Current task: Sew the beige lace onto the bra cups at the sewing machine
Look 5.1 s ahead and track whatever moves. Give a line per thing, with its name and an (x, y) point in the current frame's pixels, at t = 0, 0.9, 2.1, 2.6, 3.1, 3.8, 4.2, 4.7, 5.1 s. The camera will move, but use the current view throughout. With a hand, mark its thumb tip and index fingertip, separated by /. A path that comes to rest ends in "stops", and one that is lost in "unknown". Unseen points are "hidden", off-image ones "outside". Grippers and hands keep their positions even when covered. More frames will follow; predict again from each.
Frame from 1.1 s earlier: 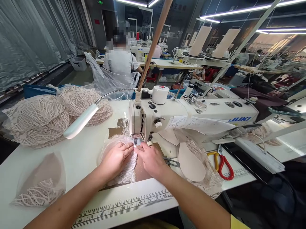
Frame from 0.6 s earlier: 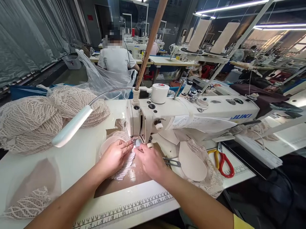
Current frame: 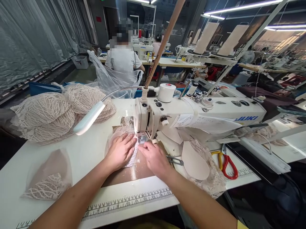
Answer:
beige bra cup with lace: (121, 146) (106, 162) (55, 173) (53, 171) stops
beige bra cup with lace: (49, 177) (46, 184) (198, 178) (124, 226) outside (131, 208) (147, 198) outside (132, 227)
left hand: (134, 147)/(137, 139) (13, 188)/(21, 192) (91, 191)/(88, 163) (105, 220)/(123, 196) outside/(130, 201) (98, 204)/(118, 191) outside outside/(132, 222) (126, 217)/(119, 227)
right hand: (149, 153)/(138, 147) (144, 154)/(137, 151) (184, 202)/(181, 195) (147, 196)/(148, 194) (141, 222)/(147, 204) (149, 194)/(148, 194) (163, 177)/(162, 175) (134, 215)/(137, 222) (135, 205)/(138, 215)

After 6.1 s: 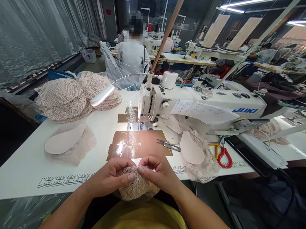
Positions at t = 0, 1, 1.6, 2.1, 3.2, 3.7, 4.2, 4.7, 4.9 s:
beige bra cup with lace: (136, 183) (121, 135) (127, 137) (126, 135) (125, 130) (126, 128) (127, 158) (126, 157) (128, 156)
left hand: (135, 174)/(136, 177) (137, 135)/(136, 142) (134, 125)/(134, 128) (137, 132)/(139, 133) (138, 129)/(142, 128) (131, 129)/(136, 126) (130, 140)/(134, 142) (134, 144)/(137, 134) (136, 145)/(139, 133)
right hand: (138, 169)/(139, 173) (152, 137)/(145, 138) (149, 142)/(142, 142) (151, 142)/(142, 142) (151, 140)/(141, 132) (150, 138)/(141, 133) (146, 141)/(138, 140) (147, 141)/(143, 141) (144, 142)/(143, 143)

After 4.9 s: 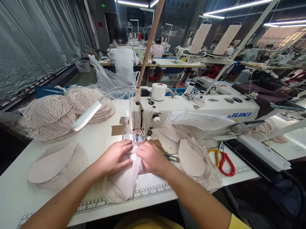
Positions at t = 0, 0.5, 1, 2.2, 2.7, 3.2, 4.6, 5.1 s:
beige bra cup with lace: (124, 174) (123, 171) (123, 170) (121, 171) (122, 171) (125, 169) (118, 159) (117, 158)
left hand: (132, 161)/(134, 147) (125, 155)/(127, 144) (129, 152)/(136, 148) (126, 150)/(125, 155) (129, 153)/(132, 154) (134, 151)/(138, 146) (127, 152)/(128, 156) (129, 163)/(137, 163)
right hand: (140, 156)/(139, 158) (148, 151)/(143, 154) (146, 150)/(140, 151) (142, 160)/(139, 163) (149, 149)/(142, 153) (145, 152)/(139, 151) (146, 154)/(140, 156) (149, 172)/(139, 168)

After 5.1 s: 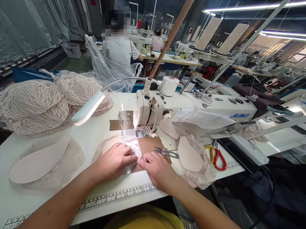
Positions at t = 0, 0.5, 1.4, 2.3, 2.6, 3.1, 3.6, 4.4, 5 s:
beige bra cup with lace: (117, 155) (117, 156) (116, 154) (117, 153) (117, 153) (116, 141) (114, 134) (120, 148) (122, 159)
left hand: (130, 160)/(137, 159) (131, 160)/(138, 159) (130, 158)/(140, 152) (128, 152)/(139, 146) (126, 151)/(139, 144) (125, 140)/(136, 135) (127, 138)/(138, 138) (125, 141)/(122, 145) (132, 147)/(137, 144)
right hand: (150, 168)/(139, 164) (150, 167)/(140, 165) (150, 159)/(142, 159) (148, 157)/(143, 158) (148, 157)/(142, 157) (144, 147)/(140, 147) (145, 146)/(136, 138) (145, 142)/(138, 140) (145, 146)/(138, 144)

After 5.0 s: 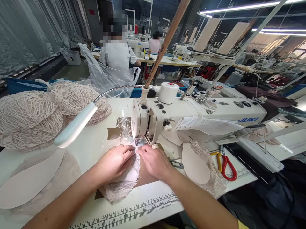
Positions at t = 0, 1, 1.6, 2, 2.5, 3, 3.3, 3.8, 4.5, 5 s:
beige bra cup with lace: (120, 173) (121, 160) (121, 156) (120, 152) (118, 148) (118, 148) (117, 147) (116, 147) (114, 149) (113, 149)
left hand: (131, 158)/(136, 155) (126, 156)/(135, 151) (128, 155)/(137, 148) (131, 153)/(138, 148) (129, 151)/(135, 145) (133, 158)/(138, 151) (134, 157)/(140, 151) (133, 156)/(137, 154) (132, 154)/(131, 155) (132, 153)/(132, 156)
right hand: (145, 156)/(137, 154) (143, 159)/(138, 160) (143, 154)/(137, 152) (144, 155)/(137, 152) (144, 152)/(137, 150) stops

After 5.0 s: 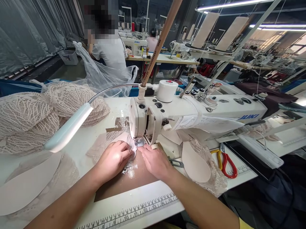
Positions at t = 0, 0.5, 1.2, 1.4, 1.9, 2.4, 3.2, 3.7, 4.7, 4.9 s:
beige bra cup with lace: (34, 184) (34, 184) (34, 184) (34, 184) (34, 184) (39, 192) (124, 189) (126, 178) (121, 172) (119, 171)
beige bra cup with lace: (111, 150) (111, 151) (111, 149) (110, 145) (103, 141) (95, 142) stops
left hand: (132, 153)/(132, 156) (136, 155)/(137, 153) (132, 150)/(136, 145) (130, 146)/(133, 141) (119, 140)/(122, 134) (68, 151)/(60, 142) (124, 162)/(129, 152) (128, 147)/(131, 147) (129, 155)/(136, 148) (129, 156)/(135, 153)
right hand: (145, 153)/(138, 150) (143, 154)/(136, 150) (144, 154)/(135, 147) (144, 154)/(136, 149) (144, 155)/(135, 151) (144, 154)/(134, 152) (138, 173)/(139, 176) (140, 160)/(138, 160) (142, 152)/(140, 153) (145, 151)/(140, 152)

